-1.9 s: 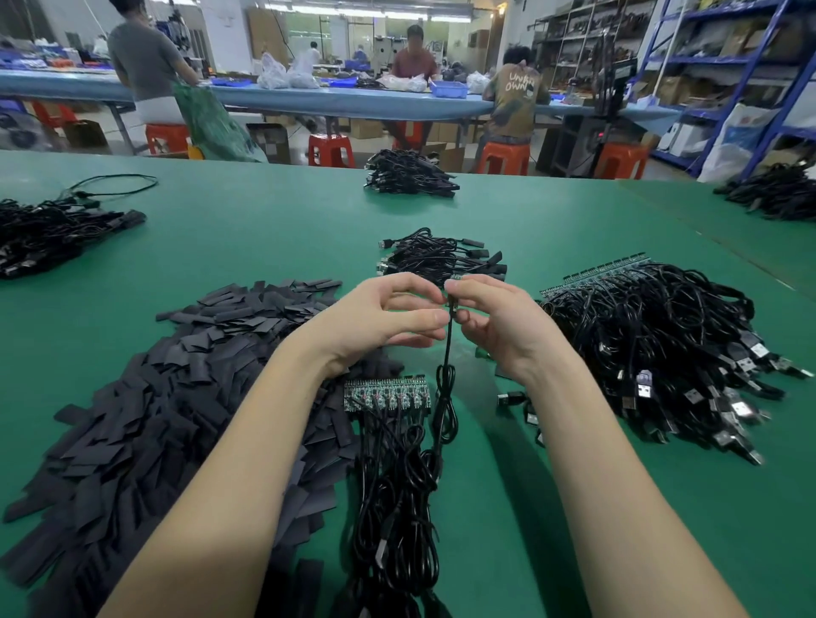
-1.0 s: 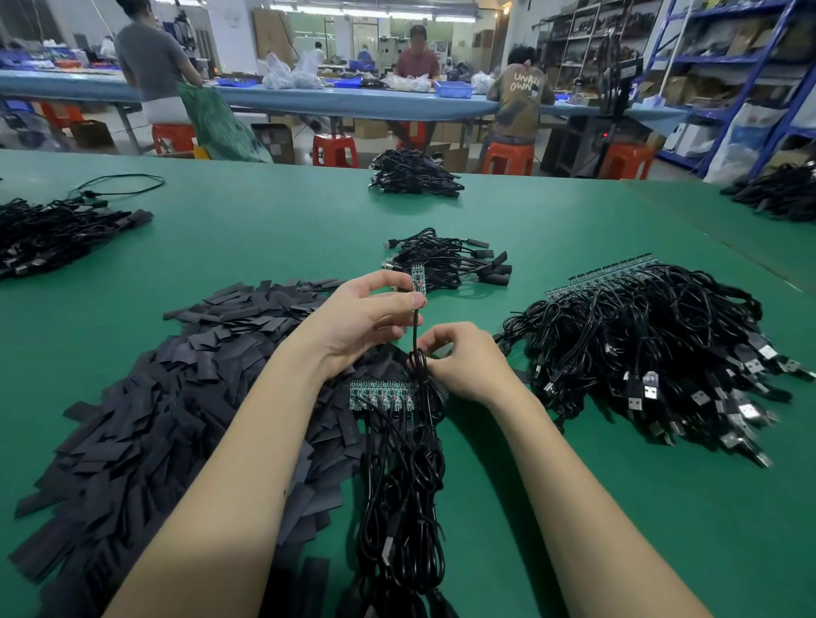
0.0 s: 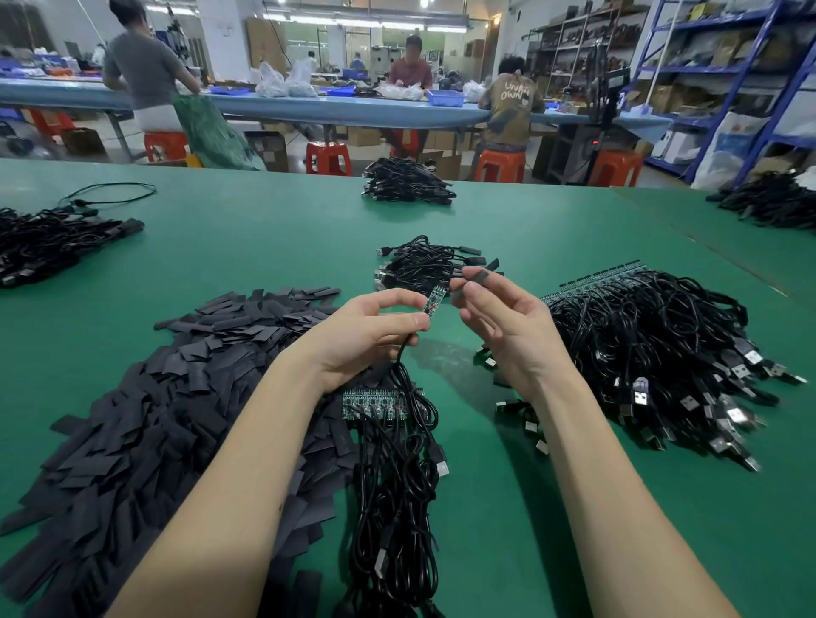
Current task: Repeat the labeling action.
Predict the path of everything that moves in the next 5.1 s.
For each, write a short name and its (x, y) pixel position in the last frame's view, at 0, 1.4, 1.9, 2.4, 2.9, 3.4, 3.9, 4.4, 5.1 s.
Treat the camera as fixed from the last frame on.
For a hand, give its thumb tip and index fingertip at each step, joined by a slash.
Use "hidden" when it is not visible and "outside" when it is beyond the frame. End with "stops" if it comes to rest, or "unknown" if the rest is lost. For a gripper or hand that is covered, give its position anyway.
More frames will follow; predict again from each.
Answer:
coiled black USB cable: (414, 401) (412, 405) (411, 406) (414, 404) (421, 405) (420, 403) (420, 403) (435, 398) (433, 400)
black heat-shrink sleeve: (471, 285) (471, 302) (464, 312) (459, 310) (480, 301) (471, 305) (466, 305) (462, 303) (459, 303)
left hand: (430, 323)/(429, 307) (430, 347)/(441, 333) (425, 351)/(435, 339) (436, 335)/(416, 323) (449, 322)/(449, 314) (447, 325)/(445, 319) (450, 326)/(441, 320) (457, 323)/(450, 313) (449, 324)/(443, 316)
right hand: (467, 288)/(462, 273) (472, 309)/(461, 288) (462, 320)/(455, 298) (457, 317)/(452, 301) (471, 301)/(465, 295) (462, 307)/(456, 302) (457, 309)/(447, 308) (467, 294)/(466, 275) (462, 299)/(466, 283)

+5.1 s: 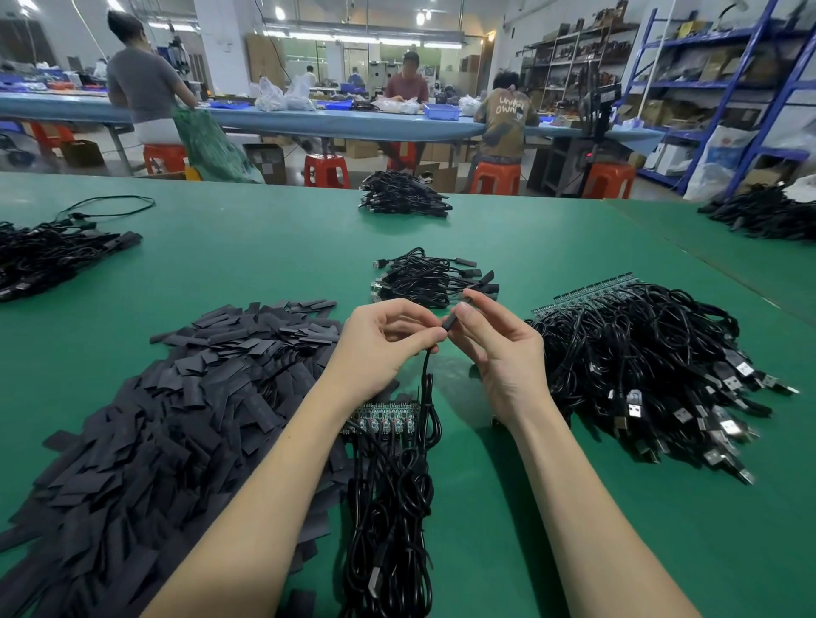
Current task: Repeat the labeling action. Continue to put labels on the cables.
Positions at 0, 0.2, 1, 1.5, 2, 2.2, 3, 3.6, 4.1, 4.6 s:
coiled black USB cable: (428, 413) (429, 414) (442, 258) (441, 264) hidden hidden hidden hidden hidden hidden
black heat-shrink sleeve: (454, 316) (451, 317) (489, 213) (470, 261) (468, 261) (468, 261) hidden hidden hidden hidden
circuit board strip with attached USB cables: (386, 505) (386, 505) (386, 505) (386, 505) (386, 505) (386, 505) (408, 459) (406, 458) (401, 454) (400, 454)
left hand: (444, 336)/(438, 328) (442, 337)/(437, 328) (443, 267)/(442, 246) (438, 285)/(433, 277) (424, 317)/(418, 325) (417, 325)/(417, 344) (430, 346)/(427, 334) (427, 341)/(434, 329) (419, 337)/(421, 329) (431, 322)/(418, 333)
right hand: (457, 312)/(460, 296) (453, 311)/(459, 292) (456, 325)/(458, 320) (416, 344)/(416, 356) (417, 345)/(415, 351) (403, 381)/(416, 394) (435, 341)/(431, 338) (431, 335)/(430, 339) (455, 322)/(463, 329) (448, 331)/(452, 328)

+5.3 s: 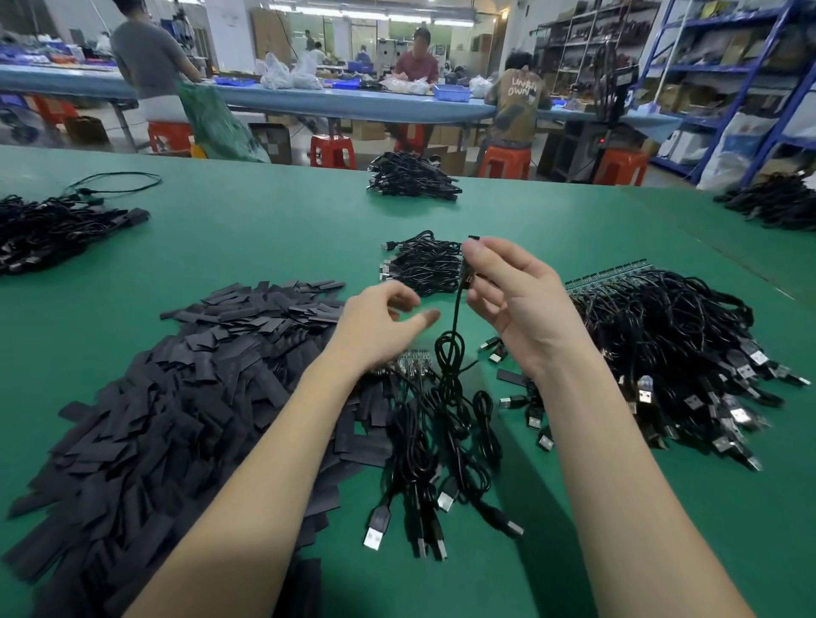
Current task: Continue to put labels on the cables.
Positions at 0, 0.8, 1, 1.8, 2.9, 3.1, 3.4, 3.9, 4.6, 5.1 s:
coiled black USB cable: (450, 363) (413, 370) (407, 366) (394, 358) (390, 360) (389, 360) (389, 363) (389, 362) (411, 353) (411, 360)
black heat-shrink sleeve: hidden hidden hidden (448, 296) (482, 274) (479, 276) (476, 287) (471, 293) (486, 285) (481, 290)
left hand: (440, 310)/(424, 309) (400, 285)/(395, 279) (403, 270)/(411, 282) (427, 293)/(423, 289) (434, 301)/(442, 305) (436, 306)/(445, 307) (434, 313)/(440, 314) (442, 315)/(443, 314) (451, 306)/(454, 300) (457, 309)/(457, 305)
right hand: (462, 249)/(470, 245) (399, 339)/(387, 325) (394, 338)/(390, 333) (447, 302)/(454, 285) (473, 279)/(472, 264) (469, 283)/(470, 267) (468, 295)/(463, 279) (462, 300)/(464, 282) (478, 288)/(475, 278) (468, 293)/(462, 285)

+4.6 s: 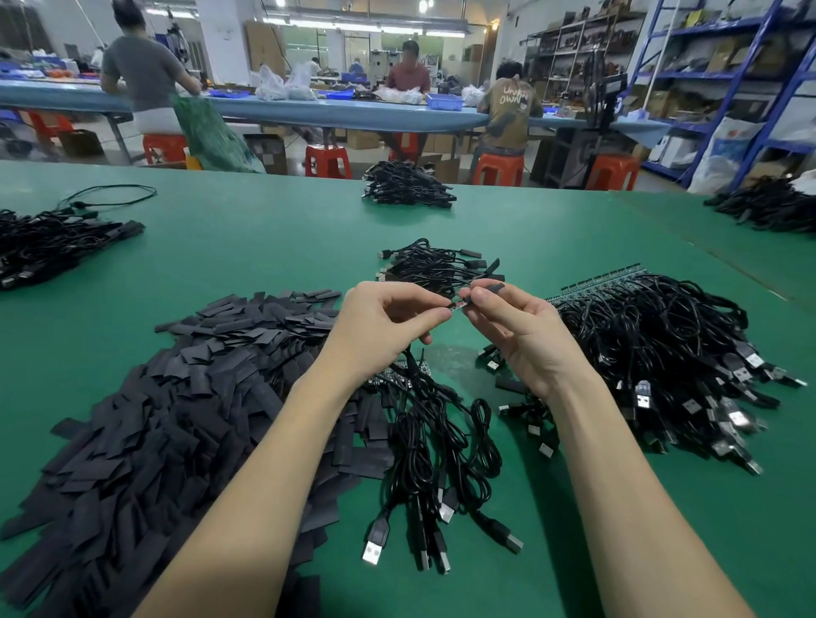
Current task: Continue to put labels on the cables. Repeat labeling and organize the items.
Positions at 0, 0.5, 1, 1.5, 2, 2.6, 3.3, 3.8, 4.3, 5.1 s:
coiled black USB cable: (408, 362) (409, 369) (410, 368) (414, 365) (412, 363) (453, 305) (448, 256) (444, 254) hidden hidden
black heat-shrink sleeve: (482, 293) (477, 298) (474, 299) (459, 294) (457, 291) (527, 260) (475, 250) stops
left hand: (448, 314)/(451, 308) (453, 317)/(453, 313) (458, 321)/(449, 314) (453, 307)/(443, 301) (451, 307)/(442, 302) (463, 322)/(446, 297) (436, 258)/(439, 250) (439, 273)/(444, 264) (425, 298)/(425, 300) (442, 341)/(434, 328)
right hand: (474, 296)/(471, 286) (464, 301)/(458, 293) (460, 306)/(453, 301) (460, 284)/(463, 260) (457, 286)/(458, 267) (522, 256)/(534, 245) (421, 334)/(424, 351) (420, 337)/(421, 353) (426, 339)/(419, 352) (438, 325)/(430, 325)

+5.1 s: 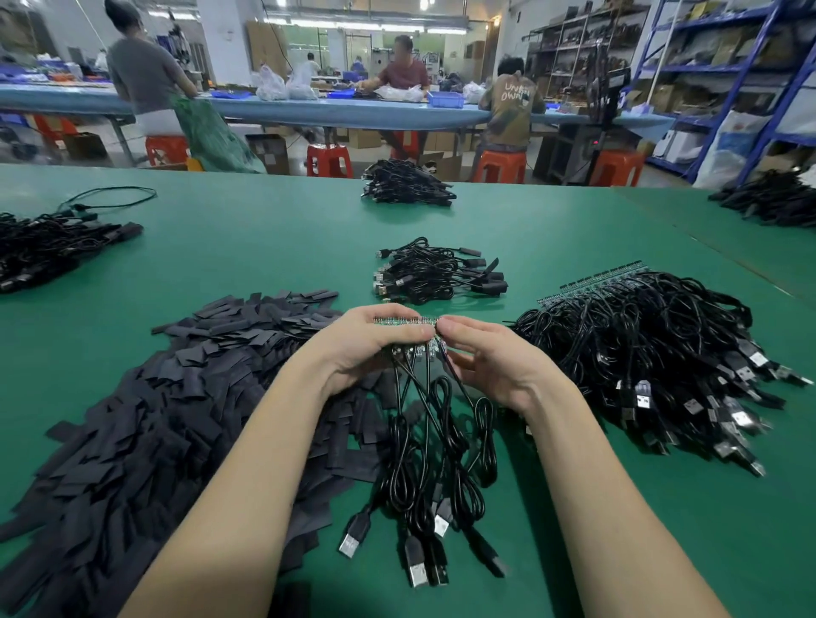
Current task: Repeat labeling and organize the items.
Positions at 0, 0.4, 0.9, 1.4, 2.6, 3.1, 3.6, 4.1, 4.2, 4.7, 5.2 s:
circuit board strip with attached USB cables: (431, 443) (429, 441) (419, 442) (415, 453) stops
coiled black USB cable: (485, 440) (489, 438) (485, 431) (465, 410) (381, 377) (367, 386) (364, 403) (364, 406) (364, 409) stops
black heat-shrink sleeve: hidden hidden hidden hidden hidden hidden (433, 304) (463, 285) (464, 283) (466, 288) (451, 307)
left hand: (437, 342)/(429, 329) (434, 338)/(442, 328) (433, 334)/(438, 323) (419, 288)/(431, 298) (390, 288)/(387, 281) (392, 299)/(388, 292) (415, 311)/(413, 309) (423, 317)/(423, 316) (424, 319)/(425, 318) (424, 318)/(426, 318) (423, 324)/(418, 315)
right hand: (433, 326)/(426, 325) (435, 328)/(426, 324) (448, 314)/(451, 314) (425, 288)/(435, 291) (395, 335)/(393, 352) (381, 368)/(378, 361) (440, 298)/(444, 300) (464, 280)/(460, 273) (465, 278)/(461, 271) (463, 285)/(458, 280) (457, 293)/(450, 291)

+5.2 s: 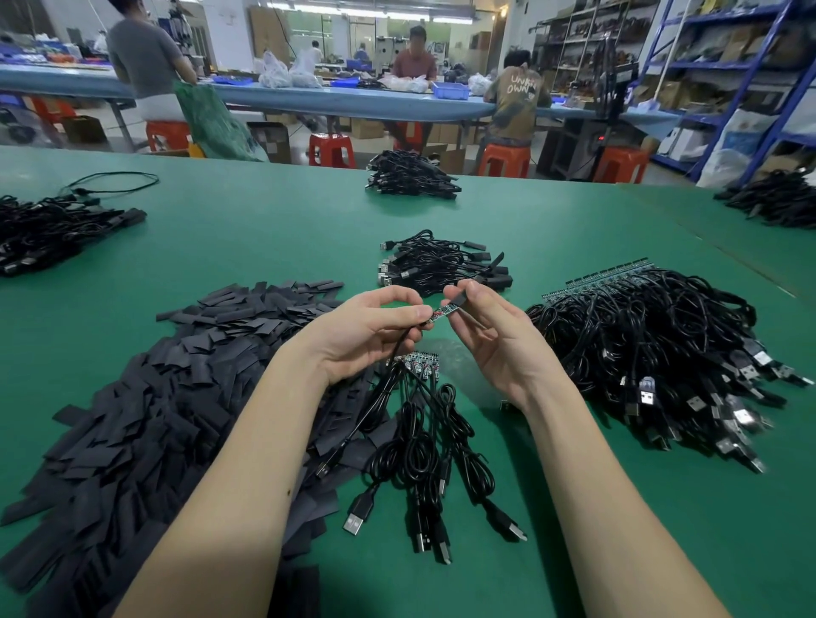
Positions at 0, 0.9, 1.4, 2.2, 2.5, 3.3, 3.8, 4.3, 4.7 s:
coiled black USB cable: (372, 404) (370, 402) (405, 376) (409, 377) stops
black heat-shrink sleeve: (460, 299) (459, 298) (489, 283) (476, 291) (474, 292) (463, 304) (456, 300) stops
left hand: (431, 316)/(426, 307) (432, 319)/(407, 309) (446, 302)/(442, 290) (456, 312)/(456, 301) (456, 315)/(450, 305) (455, 321)/(454, 308) (454, 316)/(449, 305) stops
right hand: (466, 287)/(459, 284) (462, 295)/(454, 287) (477, 287)/(472, 276) (467, 295)/(461, 288) (462, 297)/(454, 292) (462, 300)/(456, 298) (460, 292)/(449, 286) (467, 282)/(464, 268) (465, 283)/(467, 265)

